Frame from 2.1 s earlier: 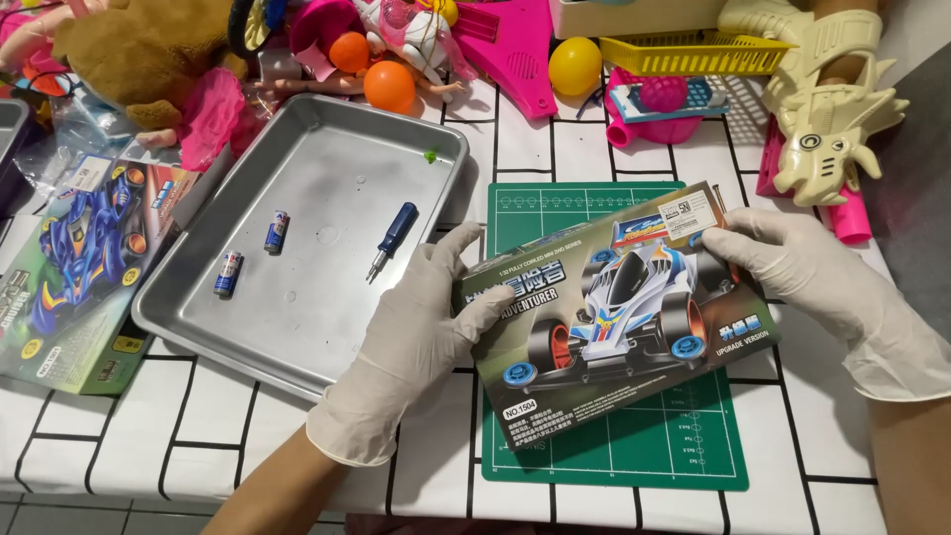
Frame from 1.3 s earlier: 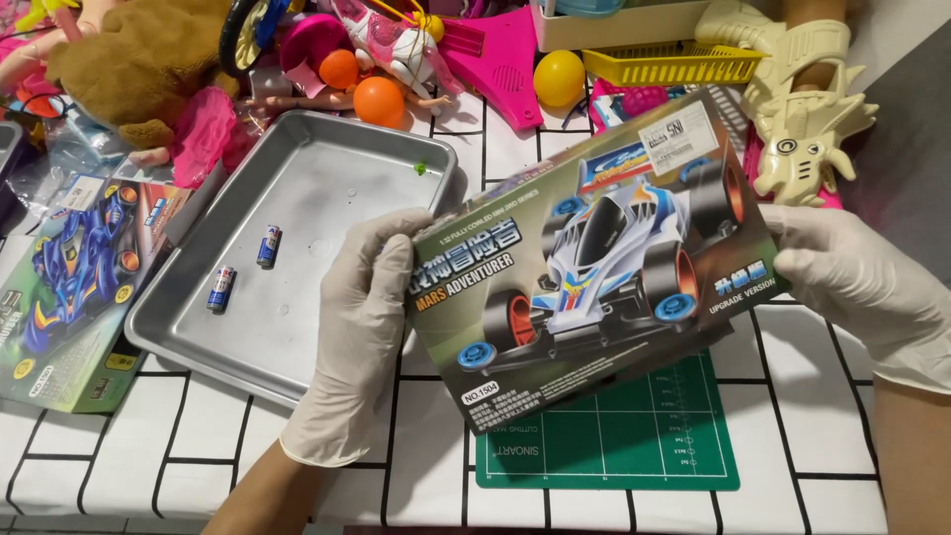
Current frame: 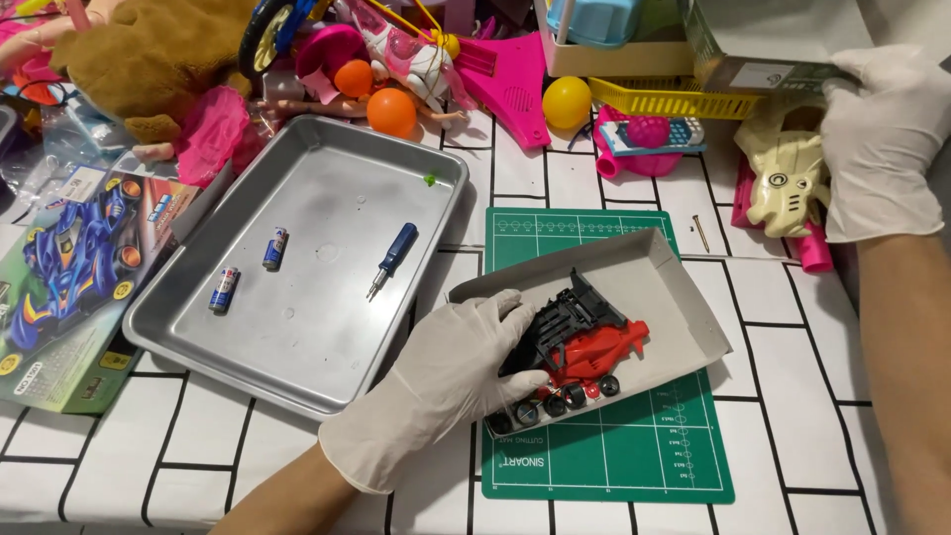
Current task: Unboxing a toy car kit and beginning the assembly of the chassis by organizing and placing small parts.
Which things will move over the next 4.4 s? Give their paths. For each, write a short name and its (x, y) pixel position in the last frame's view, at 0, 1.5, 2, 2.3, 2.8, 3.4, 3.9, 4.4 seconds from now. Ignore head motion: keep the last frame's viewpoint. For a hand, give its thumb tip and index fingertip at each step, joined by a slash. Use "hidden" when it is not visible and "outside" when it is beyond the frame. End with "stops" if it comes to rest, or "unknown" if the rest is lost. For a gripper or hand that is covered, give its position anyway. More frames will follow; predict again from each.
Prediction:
printed car kit box lid: (776, 42) (719, 68) stops
white cardboard box base: (597, 324) (610, 284) (516, 225) (269, 175) (263, 205) (325, 236) (259, 198) (353, 204)
black car chassis: (565, 320) (557, 282) (484, 239) (270, 193) (304, 246) (373, 254) stops
red car body shell: (600, 351) (601, 315) (535, 259) (324, 188) (331, 195) (331, 202) stops
left hand: (543, 381)/(526, 308) (469, 282)/(444, 236) (373, 232)/(386, 210) (177, 234)/(147, 197) (254, 291)/(196, 321) (278, 319)/(238, 279) (229, 297)/(135, 260) (233, 301)/(209, 220)
right hand: (838, 86)/(820, 68) (716, 269)/(702, 249) (722, 232)/(688, 223) (686, 258)/(659, 248) (668, 280)/(644, 266) (667, 289)/(644, 272) (669, 293)/(644, 275) (676, 285)/(663, 225)

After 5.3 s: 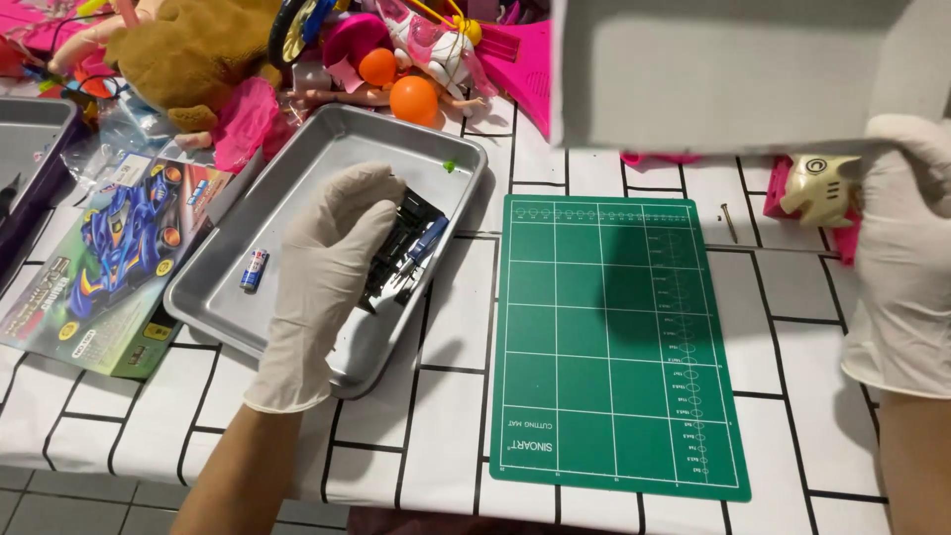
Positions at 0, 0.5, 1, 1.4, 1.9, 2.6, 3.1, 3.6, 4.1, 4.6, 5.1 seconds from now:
white cardboard box base: (743, 74) (746, 48) (750, 19) stops
black car chassis: (404, 238) (404, 238) (404, 238) (383, 240) (568, 310) (587, 342) (591, 339) stops
left hand: (389, 211)/(381, 175) (352, 240)/(333, 223) (363, 262)/(339, 252) (344, 253)/(333, 258) (518, 326)/(502, 334) (569, 432)/(572, 312) (573, 419)/(573, 316) (575, 413)/(571, 311) (575, 408)/(572, 309) (555, 356)/(555, 308) (333, 238)/(321, 203)

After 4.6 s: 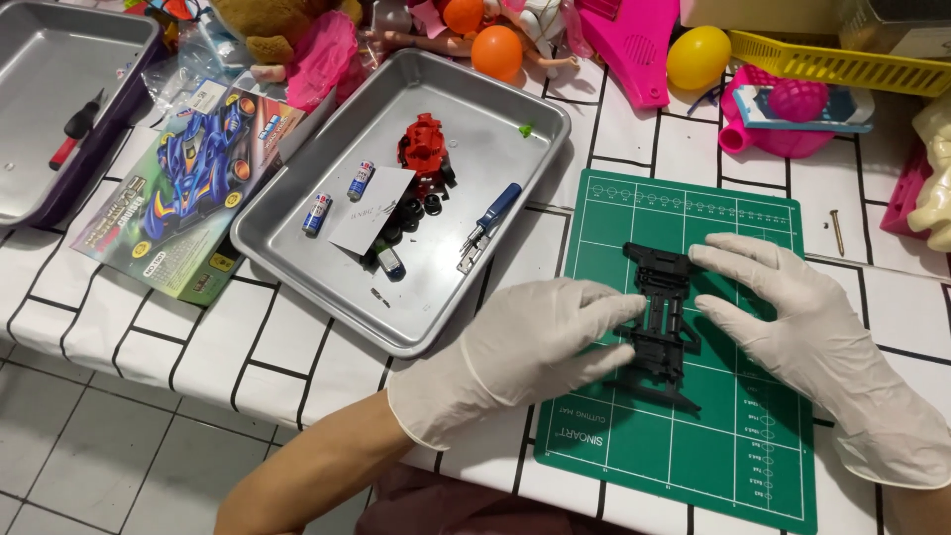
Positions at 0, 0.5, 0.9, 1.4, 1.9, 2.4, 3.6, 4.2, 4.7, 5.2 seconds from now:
sticker sheet: (371, 210) (371, 210) (358, 197) (340, 182) (332, 184) (351, 179) stops
thin metal axle: hidden hidden hidden hidden hidden hidden hidden (650, 301) (682, 294) (686, 280)
left hand: (628, 348)/(636, 297) (403, 189)/(395, 150) (371, 216)/(380, 186) (311, 170)/(329, 140) (293, 160)/(316, 147) (359, 231)/(381, 231) (359, 210)/(354, 205) (623, 305)/(608, 298) (532, 197)/(520, 190) (429, 214)/(426, 203)
right hand: (702, 308)/(695, 253) (714, 307)/(769, 187) (720, 298)/(731, 216) (719, 298)/(727, 220) (719, 300)/(724, 224) (721, 301)/(725, 227) (722, 298)/(727, 228) (669, 347)/(677, 294) (714, 307)/(702, 283) (729, 296)/(704, 272)

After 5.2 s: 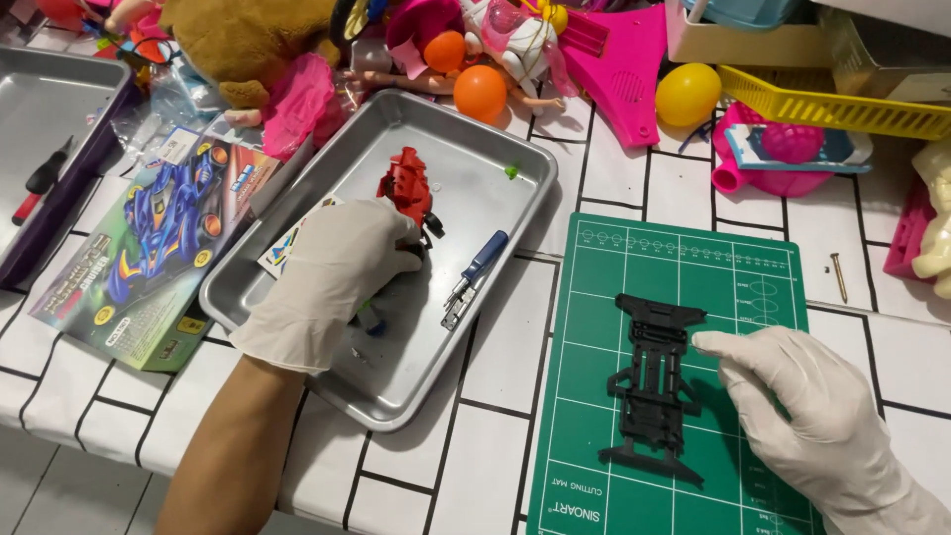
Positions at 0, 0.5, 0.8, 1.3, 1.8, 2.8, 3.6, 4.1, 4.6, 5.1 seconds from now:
thin metal axle: (684, 343) (670, 357) (648, 386) (648, 386) (652, 396) (648, 401) (647, 406) (649, 416) hidden hidden
small black wheel: hidden hidden (628, 364) (630, 376) (634, 392) (636, 401) (634, 401) (634, 417) (636, 411) (638, 409)
left hand: (413, 265)/(410, 253) (632, 395)/(650, 360) (624, 380)/(636, 350) (626, 389)/(638, 358) (628, 401)/(636, 375) (627, 415)/(634, 380) (626, 420)/(632, 385) (610, 417)/(625, 397) (628, 436)/(635, 392) (629, 431)/(640, 386)
right hand: (730, 362)/(703, 337) (719, 384)/(691, 348) (686, 403)/(668, 377) (681, 403)/(663, 370) (680, 414)/(646, 407) (696, 405)/(674, 392) (688, 414)/(673, 394) (674, 425)/(642, 432) (690, 424)/(671, 400) (679, 431)/(658, 412)

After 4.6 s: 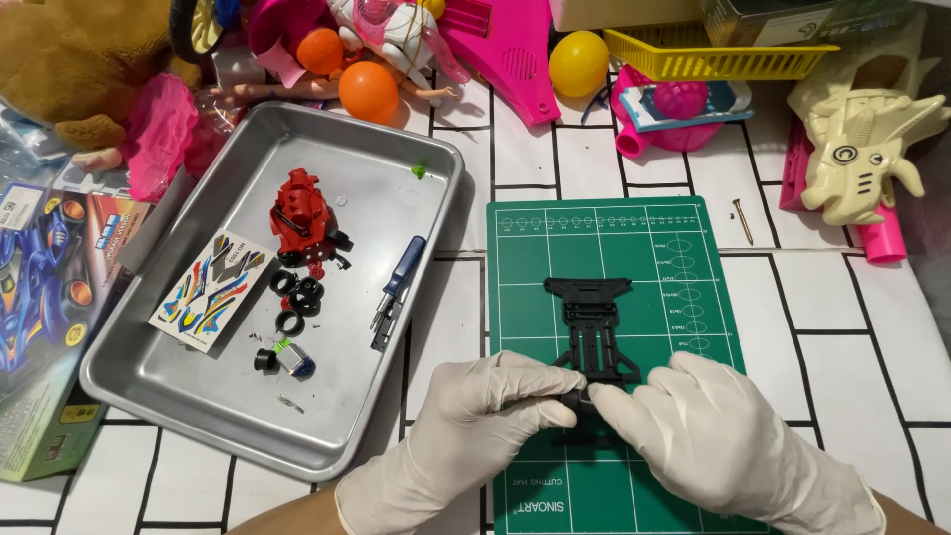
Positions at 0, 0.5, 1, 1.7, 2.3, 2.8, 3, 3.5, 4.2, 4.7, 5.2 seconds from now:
small black wheel: (574, 400) (575, 398) (574, 391) (578, 402) (576, 403) (599, 368) (603, 359) (613, 352) (601, 358) (603, 349) (589, 362)
black rubber tire: hidden hidden hidden hidden hidden hidden (300, 287) (438, 314) (559, 336) (562, 346) (574, 362)
left hand: (570, 426)/(570, 380) (570, 421)/(574, 373) (572, 418)/(570, 372) (577, 429)/(574, 388) (583, 435)/(585, 394) (307, 297)/(297, 291) (297, 314)/(268, 300) (434, 343)/(447, 300) (567, 364)/(563, 321) (562, 368)/(566, 327) (570, 383)/(573, 339)
right hand: (624, 403)/(604, 382) (615, 411)/(593, 396) (604, 401)/(599, 371) (615, 408)/(600, 388) (607, 407)/(592, 386) (617, 374)/(601, 349) (621, 366)/(611, 345) (638, 354)/(616, 339) (618, 367)/(608, 346) (619, 353)/(609, 335) (602, 367)/(590, 347)

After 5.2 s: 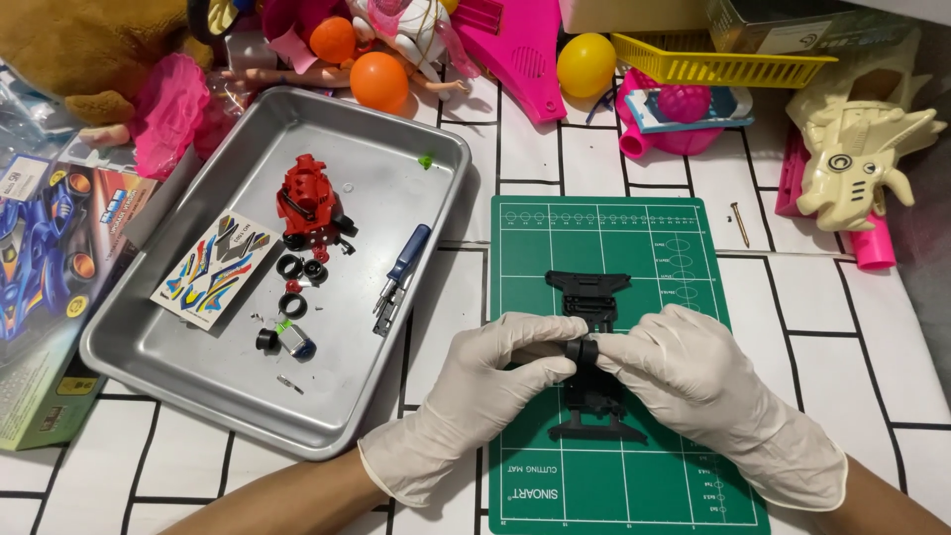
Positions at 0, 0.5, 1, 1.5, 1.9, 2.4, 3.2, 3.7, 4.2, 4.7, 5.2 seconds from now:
small black wheel: (588, 352) (585, 356) (582, 361) (582, 364) (581, 371) (579, 373) (576, 380) (575, 381) (575, 382) (577, 388) (580, 374)
black rubber tire: (574, 351) (577, 356) (577, 361) (577, 364) (578, 371) (576, 374) (573, 380) (572, 381) (572, 382) (576, 388) (579, 374)
left hand: (569, 371)/(574, 329) (568, 373)/(575, 333) (572, 380)/(575, 340) (569, 380)/(577, 343) (570, 383)/(577, 349) (578, 402)/(579, 351) (579, 409)/(573, 354) (578, 413)/(568, 355) (580, 415)/(570, 358) (581, 419)/(576, 364) (581, 414)/(574, 345)
right hand: (601, 357)/(590, 337) (598, 365)/(592, 345) (597, 370)/(586, 355) (598, 373)/(594, 360) (597, 376)/(601, 365) (597, 378)/(599, 375) (597, 384)/(591, 371) (595, 382)/(591, 373) (598, 382)/(596, 380) (595, 384)/(599, 382) (600, 373)/(598, 365)

